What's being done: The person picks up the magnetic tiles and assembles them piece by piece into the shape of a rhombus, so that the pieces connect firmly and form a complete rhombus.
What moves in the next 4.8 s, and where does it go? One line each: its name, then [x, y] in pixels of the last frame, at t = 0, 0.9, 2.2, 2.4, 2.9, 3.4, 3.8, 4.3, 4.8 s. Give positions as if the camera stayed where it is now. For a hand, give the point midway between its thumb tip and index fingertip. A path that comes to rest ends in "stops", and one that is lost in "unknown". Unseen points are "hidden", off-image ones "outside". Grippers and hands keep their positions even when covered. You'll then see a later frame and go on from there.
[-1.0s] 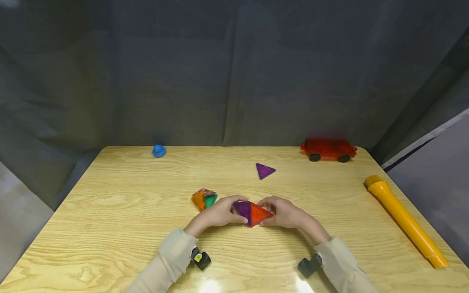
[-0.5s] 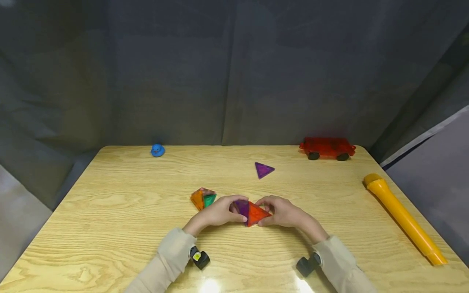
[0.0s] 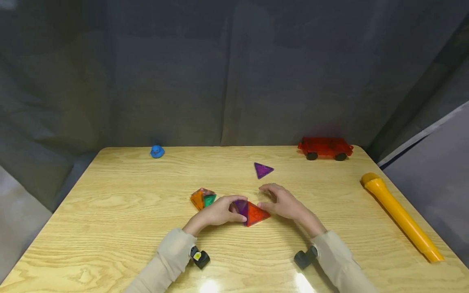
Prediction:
purple triangular magnetic tile: [262, 170] [262, 170] [264, 183] [265, 183] [265, 181] [267, 183] [269, 187] [268, 194] [263, 200]
right hand: [264, 194] [265, 183] [273, 187] [273, 182] [273, 179] [275, 180] [277, 184] [276, 188] [270, 193]

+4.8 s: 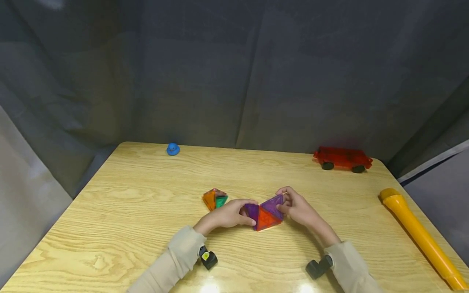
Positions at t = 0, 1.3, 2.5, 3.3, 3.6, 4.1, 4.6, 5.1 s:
purple triangular magnetic tile: [275, 205] [268, 205] [267, 216] [263, 214] stops
orange and green magnetic tile pyramid: [215, 199] [215, 199] [215, 199] [215, 199] [215, 199] [215, 199] [217, 200] [224, 203]
left hand: [263, 211] [264, 205] [262, 207] [261, 202] [257, 195] [234, 185] [227, 197] [236, 199]
right hand: [282, 199] [271, 203] [270, 207] [272, 210] [270, 208] stops

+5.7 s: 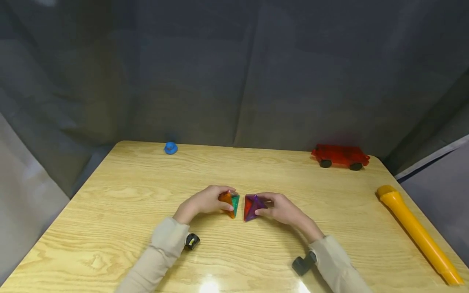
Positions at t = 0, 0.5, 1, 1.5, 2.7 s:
purple triangular magnetic tile: [255, 208] [251, 206] [249, 206] [244, 204] hidden
right hand: [261, 202] [258, 202] [256, 201] [251, 198] unknown

